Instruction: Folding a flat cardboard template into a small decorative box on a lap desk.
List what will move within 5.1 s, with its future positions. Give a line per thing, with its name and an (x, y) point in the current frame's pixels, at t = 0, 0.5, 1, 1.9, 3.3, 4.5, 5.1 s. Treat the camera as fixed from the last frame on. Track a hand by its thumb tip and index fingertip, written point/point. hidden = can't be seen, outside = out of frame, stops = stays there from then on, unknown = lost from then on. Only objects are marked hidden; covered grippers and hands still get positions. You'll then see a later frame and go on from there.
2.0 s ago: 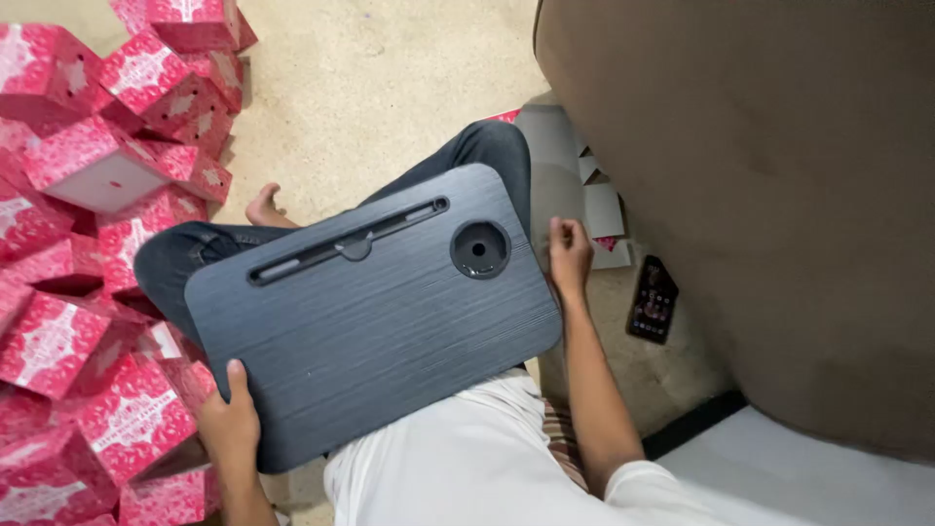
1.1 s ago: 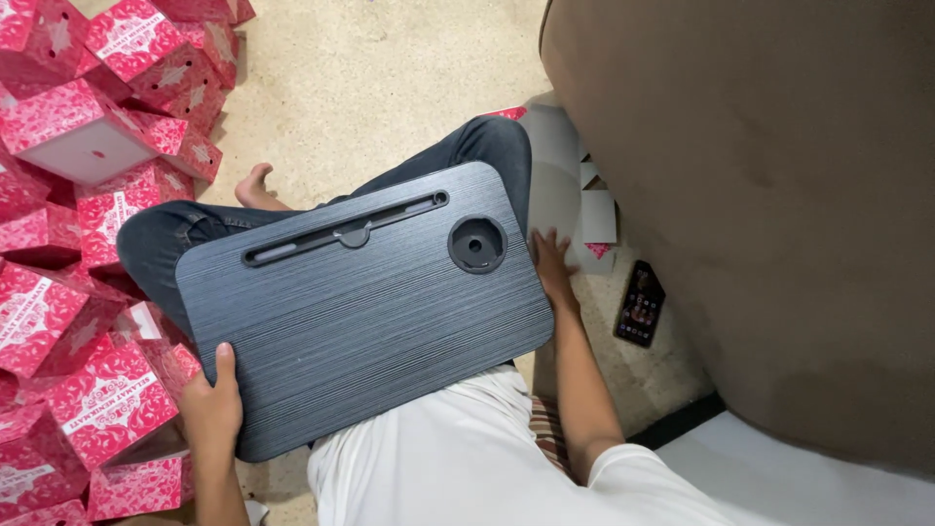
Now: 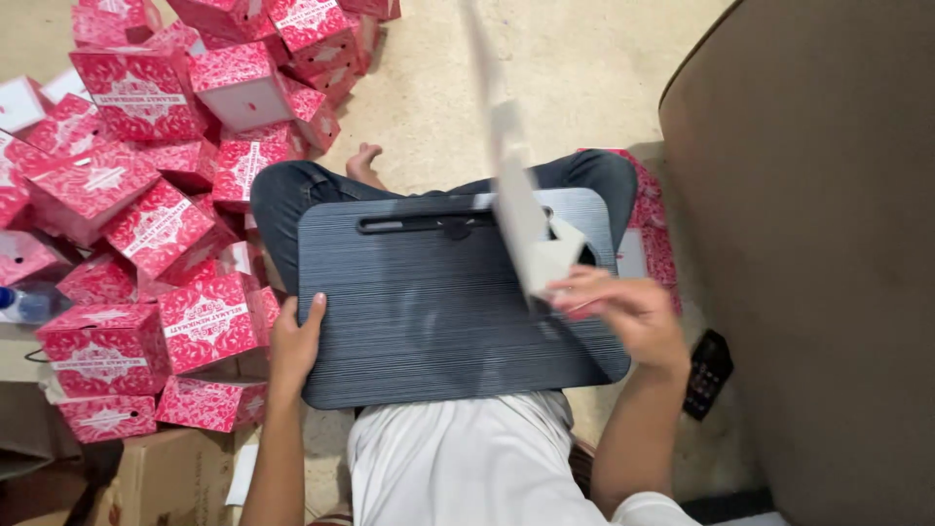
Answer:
pink patterned cardboard box template: (514, 183) (414, 269) (418, 279) (396, 284) (397, 278) (403, 280) (425, 273)
left hand: (320, 296)/(318, 304) (427, 301)/(428, 295) (476, 320)/(464, 275) (480, 323)/(456, 275) (491, 337)/(469, 278) (462, 338)/(448, 317) (419, 300)/(431, 298)
right hand: (582, 306)/(565, 305) (566, 289)/(564, 278) (537, 285)/(542, 296) (567, 274)/(559, 291) (547, 201)/(526, 253) (491, 306)/(487, 288) (435, 318)/(438, 281)

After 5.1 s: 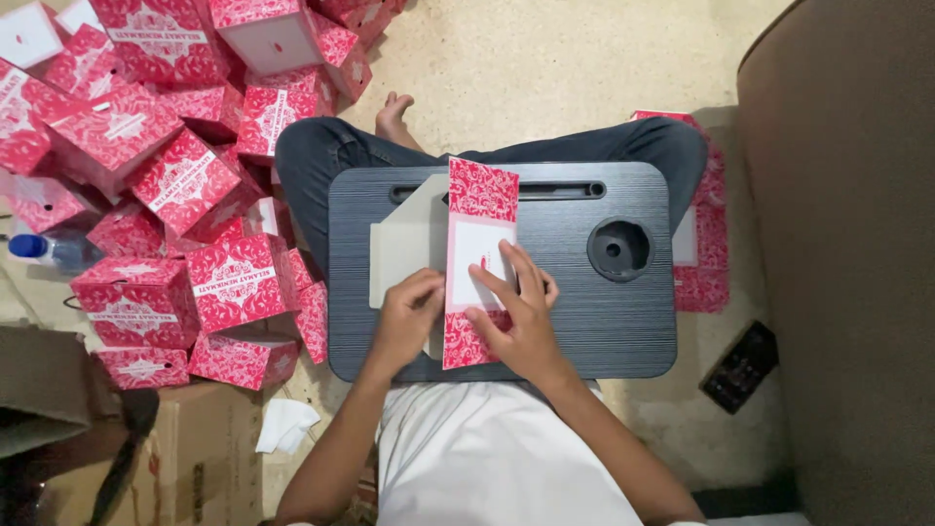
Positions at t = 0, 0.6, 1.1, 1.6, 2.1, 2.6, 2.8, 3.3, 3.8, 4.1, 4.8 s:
pink patterned cardboard box template: (459, 263) (451, 267) (452, 264) (455, 213) (516, 265) (430, 262) (425, 265) (434, 265) (434, 264) (443, 273) (422, 261)
left hand: (450, 288)/(462, 287) (466, 303)/(434, 248) (463, 299)/(433, 247) (444, 285)/(461, 274) (444, 280)/(434, 294) (368, 250)/(403, 249) (395, 239)/(367, 191) (467, 283)/(430, 221) (471, 276)/(427, 217) (426, 258)/(385, 190) (451, 270)/(420, 226)
right hand: (467, 311)/(472, 271) (487, 350)/(484, 301) (482, 293)/(491, 242) (526, 347)/(506, 335) (663, 292)/(612, 237) (486, 344)/(480, 294) (478, 352)/(472, 303) (496, 331)/(477, 305) (488, 300)/(480, 274) (485, 360)/(473, 333) (477, 364)/(468, 333)

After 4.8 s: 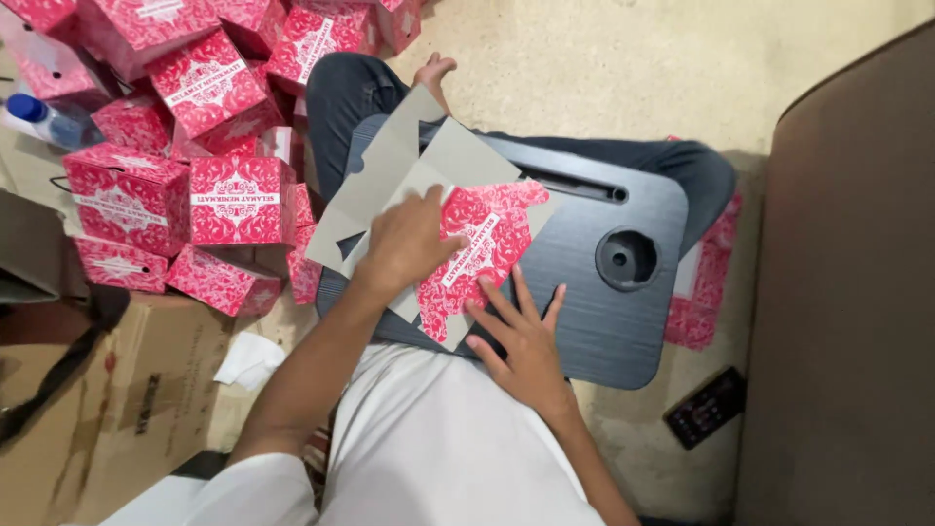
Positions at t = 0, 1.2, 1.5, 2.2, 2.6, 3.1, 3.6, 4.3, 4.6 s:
pink patterned cardboard box template: (435, 226) (515, 188) (522, 189) (523, 186) (523, 184) (525, 203) (533, 205) stops
left hand: (461, 243)/(440, 192) (509, 301)/(512, 242) (509, 313)/(510, 249) (513, 321)/(510, 249) (512, 320)/(509, 250) (483, 287)/(469, 275) (484, 284)/(511, 256) stops
right hand: (467, 341)/(465, 309) (509, 307)/(507, 290) (513, 309)/(514, 297) (531, 272)/(538, 275) (548, 239)/(557, 243) (548, 301)/(573, 279) (539, 305)/(569, 269) (462, 316)/(526, 248) (470, 299)/(535, 240)

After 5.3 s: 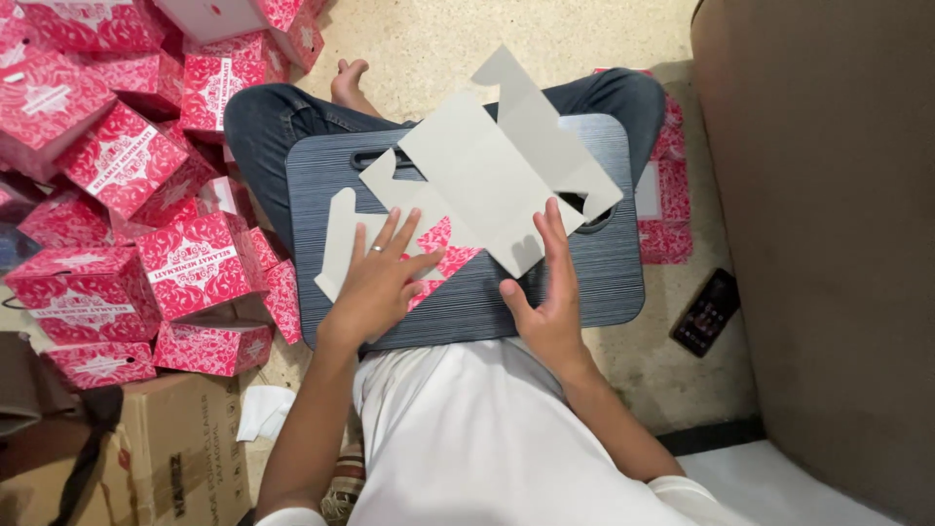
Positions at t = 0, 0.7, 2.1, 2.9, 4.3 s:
pink patterned cardboard box template: (467, 193) (478, 197) (414, 220) (411, 215) (470, 167)
left hand: (421, 288)/(442, 258) (476, 295)/(481, 237) (442, 287)/(443, 268) (515, 268)/(477, 239) (472, 265)/(459, 211)
right hand: (500, 284)/(537, 214) (497, 285)/(486, 203) (494, 341)/(487, 263) (510, 253)/(552, 201) (488, 284)/(526, 232)

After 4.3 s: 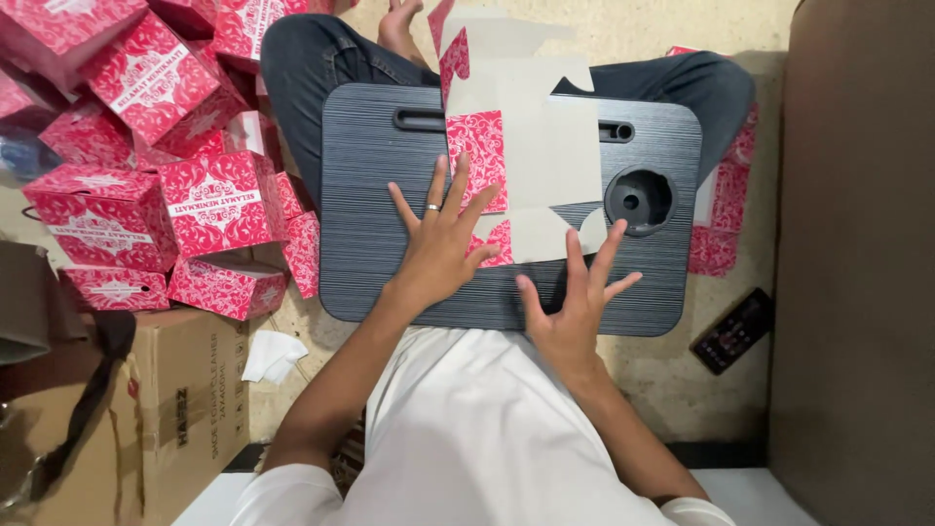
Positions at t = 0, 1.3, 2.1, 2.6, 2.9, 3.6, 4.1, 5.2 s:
pink patterned cardboard box template: (519, 146) (515, 162) (522, 165) (515, 159) (518, 158) (473, 179) (466, 209) (464, 221)
left hand: (500, 252)/(497, 192) (495, 258)/(489, 193) (450, 285)/(476, 199) (447, 281)/(479, 233) (444, 274)/(482, 228) (510, 265)/(497, 194) (506, 238)/(492, 199) (510, 259)/(479, 228)
right hand: (516, 276)/(568, 229) (496, 315)/(526, 217) (506, 316)/(528, 220) (469, 275)/(517, 170) (454, 303)/(489, 195) (512, 284)/(517, 256) (549, 276)/(495, 255) (562, 273)/(566, 259)

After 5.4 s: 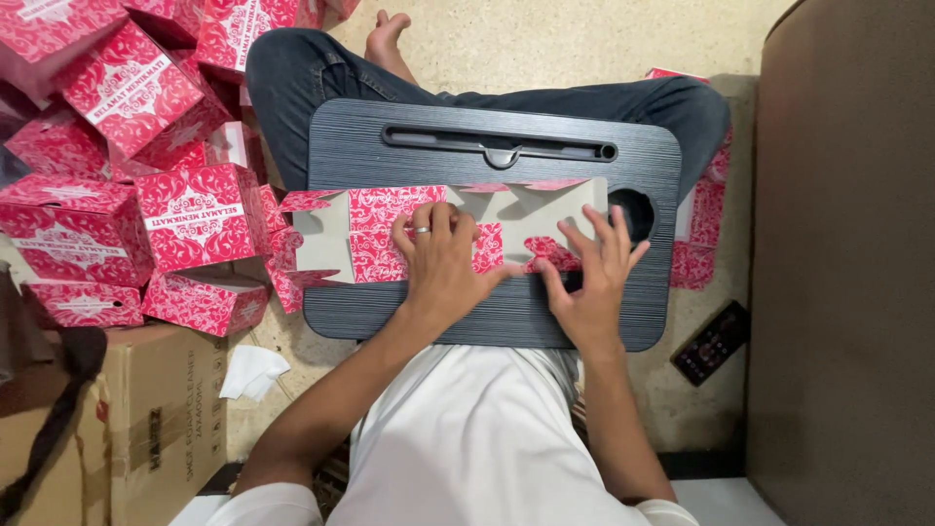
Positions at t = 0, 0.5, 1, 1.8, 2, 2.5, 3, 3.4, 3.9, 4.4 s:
pink patterned cardboard box template: (453, 234) (450, 231) (440, 226) (402, 229) (399, 229) (398, 235) (399, 238) (398, 232) (399, 226) (409, 218)
left hand: (515, 270)/(471, 241) (511, 266)/(477, 244) (487, 270)/(467, 239) (517, 269)/(517, 230) (517, 265)/(542, 230) (538, 253)/(539, 203) (548, 247)/(555, 193) (551, 248)/(564, 197) (545, 251)/(561, 200) (545, 264)/(563, 210)
right hand: (537, 260)/(558, 229) (532, 259)/(584, 208) (557, 271)/(597, 231) (522, 279)/(542, 265) (538, 281)/(534, 268) (558, 277)/(548, 272) (541, 200)/(543, 200) (538, 196)/(550, 178) (530, 183)/(554, 171) (559, 220)/(552, 180)

